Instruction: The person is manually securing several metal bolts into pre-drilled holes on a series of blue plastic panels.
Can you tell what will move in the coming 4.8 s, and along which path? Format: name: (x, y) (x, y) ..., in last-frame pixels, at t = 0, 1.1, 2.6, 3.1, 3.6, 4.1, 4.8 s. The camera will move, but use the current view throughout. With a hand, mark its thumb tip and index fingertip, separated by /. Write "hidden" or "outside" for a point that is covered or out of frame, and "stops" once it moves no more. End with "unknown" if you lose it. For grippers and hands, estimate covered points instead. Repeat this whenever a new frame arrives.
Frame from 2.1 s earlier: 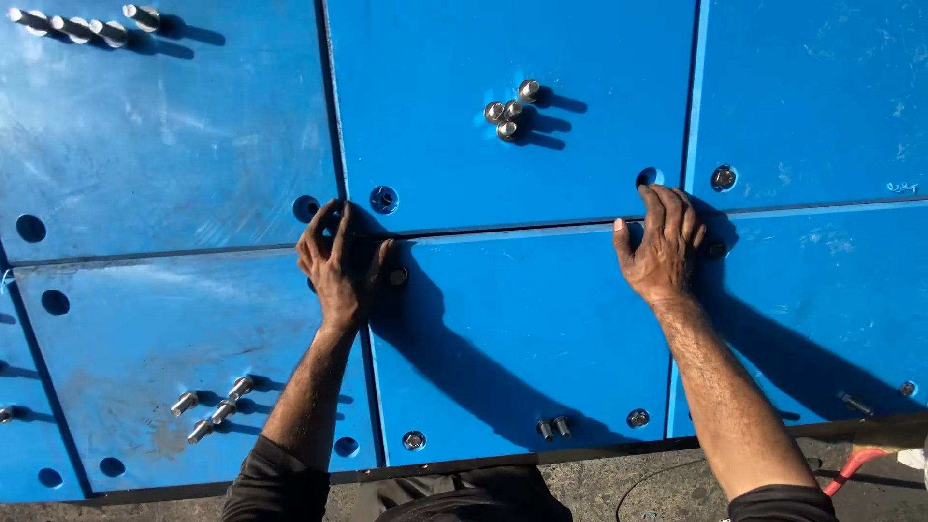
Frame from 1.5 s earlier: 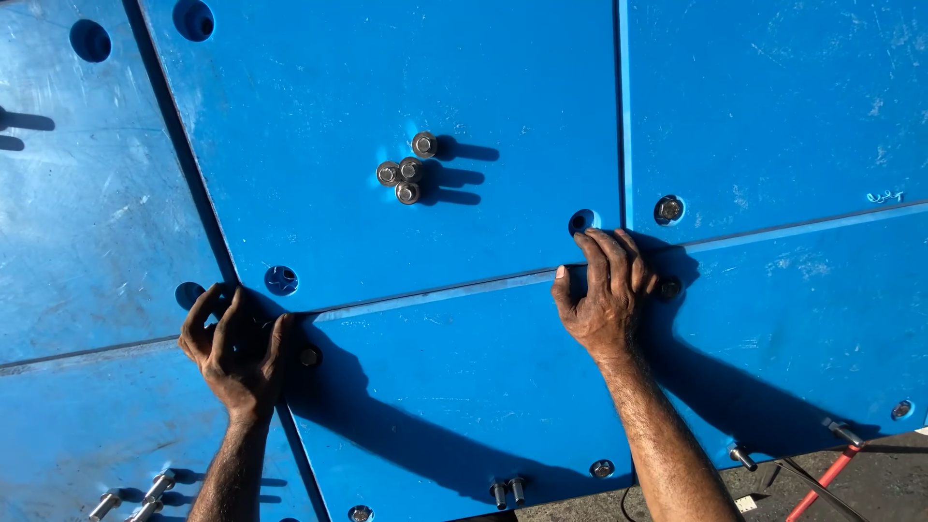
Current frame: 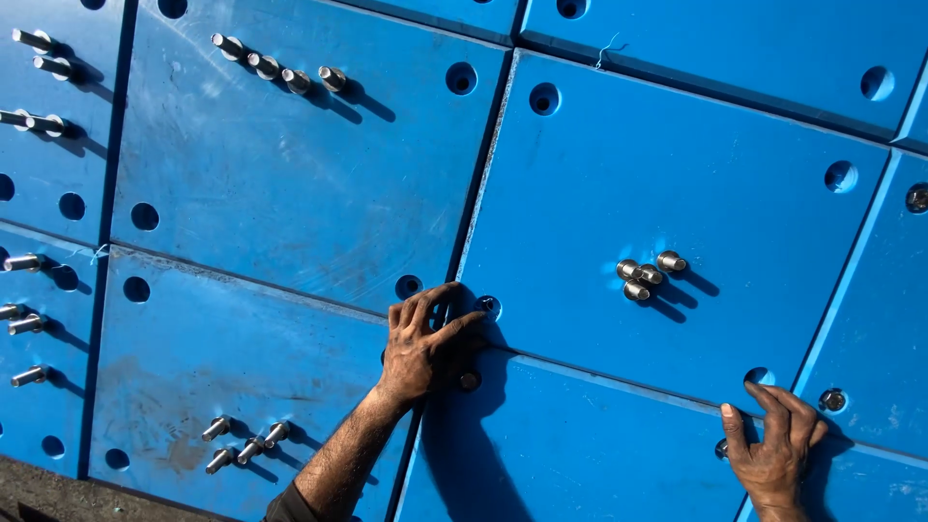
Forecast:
steel hex bolt with washer: (628, 270) (628, 270) (532, 7) (521, 30) (523, 39) (530, 18) (536, 26)
left hand: (479, 355)/(481, 313) (451, 321)/(476, 313) (514, 26)/(520, 15) (507, 27)/(515, 12) (516, 26)/(523, 6) (530, 8)/outside (531, 17)/(517, 5)
right hand: (724, 413)/(750, 391) (728, 413)/(752, 409) (667, 357)/(714, 347) (668, 356)/(716, 343) (673, 355)/(719, 341) (677, 341)/(725, 328) (684, 345)/(731, 334)

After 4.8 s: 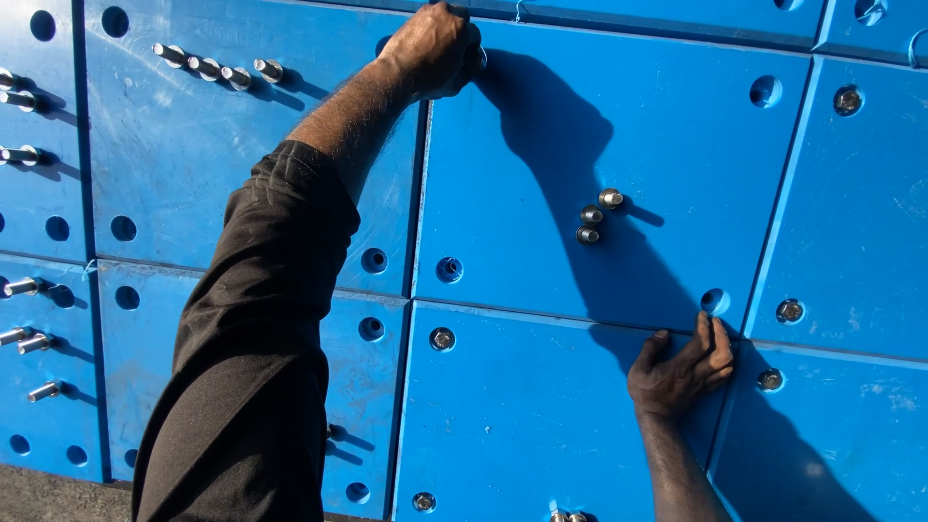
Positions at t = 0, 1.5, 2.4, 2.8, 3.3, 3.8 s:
steel hex bolt with washer: (587, 235) (587, 235) (587, 235) (587, 235) (587, 235) (618, 264)
left hand: (471, 56)/(457, 48) (471, 64)/(464, 40) (458, 62)/(467, 38) (494, 45)/(483, 52) (462, 200)/(462, 179) (482, 296)/(478, 275)
right hand: (662, 332)/(704, 316) (665, 333)/(706, 316) (664, 329)/(700, 313) (663, 329)/(705, 310) (665, 324)/(687, 315) (627, 266)/(635, 262)

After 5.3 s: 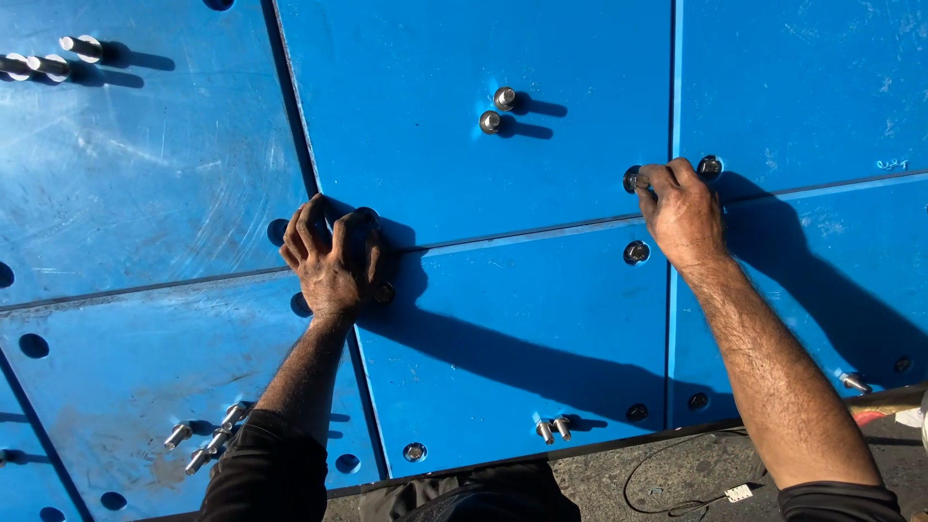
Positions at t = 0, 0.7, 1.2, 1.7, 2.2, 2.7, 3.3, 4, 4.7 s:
steel hex bolt with washer: (637, 180) (634, 184) (641, 179) (642, 179) (642, 178) (651, 180) (652, 184) (661, 195) (609, 233)
steel hex bolt with washer: (490, 122) (490, 122) (490, 122) (490, 122) (490, 122) (490, 122) (490, 122) (490, 122) (475, 178)
left hand: (376, 242)/(357, 219) (378, 241)/(357, 219) (383, 245)/(362, 221) (387, 245)/(363, 222) (388, 246)/(365, 219) (372, 242)/(359, 223) (380, 232)/(377, 240) (336, 321)/(327, 310) (360, 307)/(342, 284)
right hand: (641, 191)/(647, 175) (631, 193)/(652, 177) (633, 183)/(663, 193) (639, 185)/(668, 185) (639, 190)/(672, 183) (651, 186)/(683, 189) (660, 195)/(689, 179) (666, 203)/(703, 203) (479, 181)/(485, 171)

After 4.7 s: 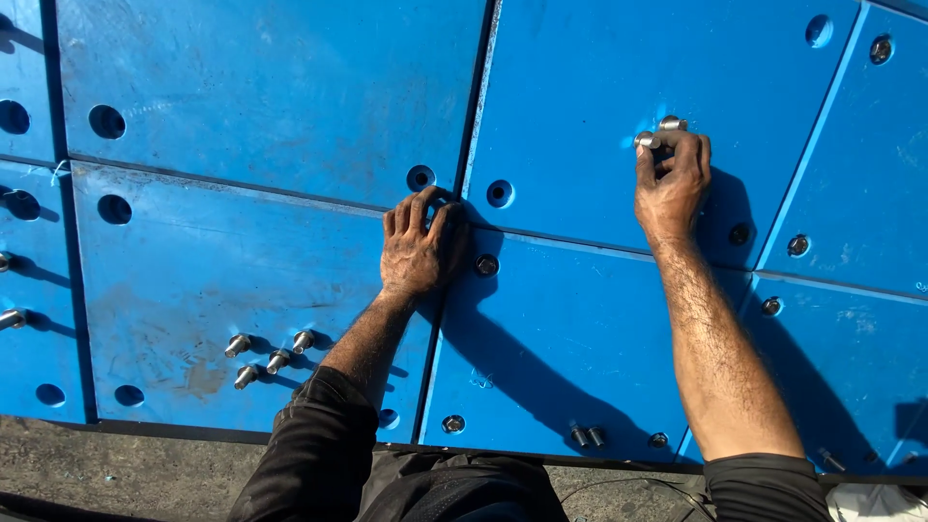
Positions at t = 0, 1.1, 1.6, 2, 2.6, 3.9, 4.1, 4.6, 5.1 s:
steel hex bolt with washer: (647, 142) (493, 196) (488, 192) (489, 195) (488, 190) (520, 200) stops
steel hex bolt with washer: (671, 125) (671, 125) (671, 125) (671, 125) (671, 125) (643, 139) (753, 125) (826, 58) (814, 44)
left hand: (463, 232)/(451, 204) (468, 237)/(456, 204) (469, 235)/(456, 202) (469, 234)/(457, 200) (467, 230)/(456, 197) (442, 216)/(445, 175) (444, 227)/(447, 185) (442, 244)/(443, 200) (446, 248)/(449, 205)
right hand: (640, 148)/(658, 139) (504, 205)/(511, 193) (493, 193)/(523, 197) (495, 192)/(527, 201) (500, 197)/(524, 189) (639, 135)/(661, 131) (746, 125)/(762, 120) (832, 67)/(839, 46) (824, 50)/(833, 31)

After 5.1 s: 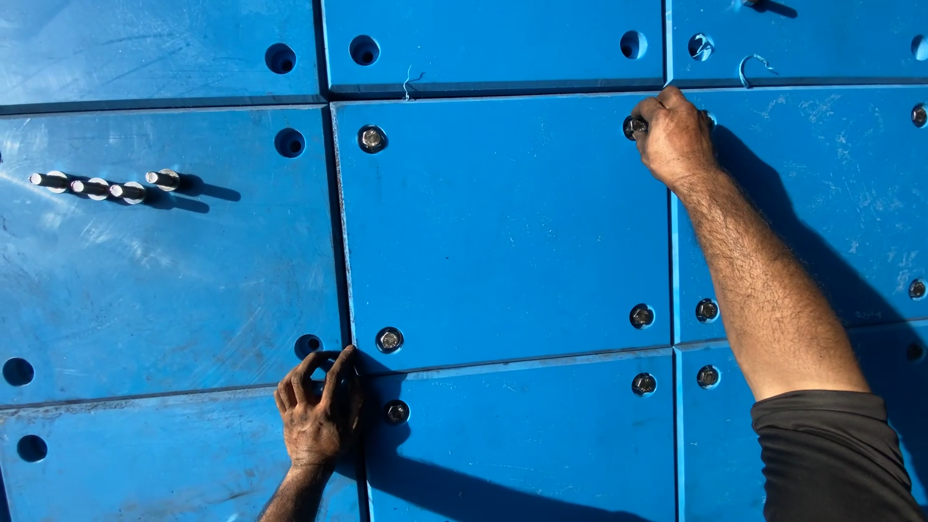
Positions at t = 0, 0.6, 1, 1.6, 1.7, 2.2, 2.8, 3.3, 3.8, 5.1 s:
steel hex bolt with washer: (371, 139) (371, 139) (371, 139) (371, 139) (371, 139) (371, 139) (371, 139) (371, 139) (363, 125) (364, 122)
steel hex bolt with washer: (389, 339) (389, 339) (389, 339) (389, 339) (389, 339) (389, 339) (397, 364) (396, 349) (397, 325) (397, 325)
steel hex bolt with washer: (635, 128) hidden hidden (644, 131) (642, 128) (656, 111) stops
left hand: (361, 391)/(350, 352) (365, 394)/(352, 356) (366, 397)/(354, 359) (378, 396)/(364, 359) (377, 395)/(364, 358) (387, 392)/(372, 354) (399, 398)/(381, 360) (392, 391)/(378, 354) (394, 384)/(379, 344) (395, 368)/(382, 331)
right hand: (639, 134)/(639, 118) (628, 122)/(659, 129) (642, 123)/(677, 123) (647, 127)/(678, 132) (643, 129)/(669, 123) (424, 353)/(422, 330) (421, 361)/(425, 345) (409, 344)/(430, 331) (389, 134)/(395, 109) (402, 114)/(427, 88)

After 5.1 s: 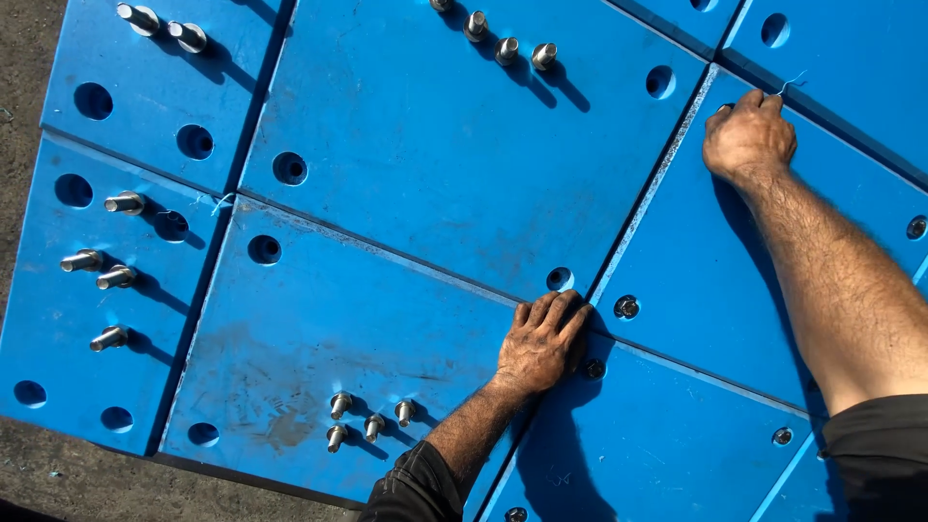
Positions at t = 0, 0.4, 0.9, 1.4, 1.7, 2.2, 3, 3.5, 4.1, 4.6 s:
steel hex bolt with washer: (724, 113) (713, 154) (693, 230) hidden hidden hidden hidden hidden hidden hidden
left hand: (579, 343)/(585, 306) (583, 342)/(588, 305) (430, 401)/(430, 382) outside/(252, 503) outside/(265, 514) (193, 491)/(184, 472) (193, 476)/(202, 463) (194, 462)/(208, 442) (189, 462)/(201, 439) (196, 470)/(220, 452)
right hand: (716, 113)/(750, 102) (721, 134)/(770, 97) (555, 455)/(563, 446) (488, 490)/(494, 481) (449, 511)/(461, 489) (431, 510)/(447, 491) (443, 518)/(447, 503) (437, 518)/(454, 500) (440, 518)/(452, 507) (459, 518)/(464, 507)

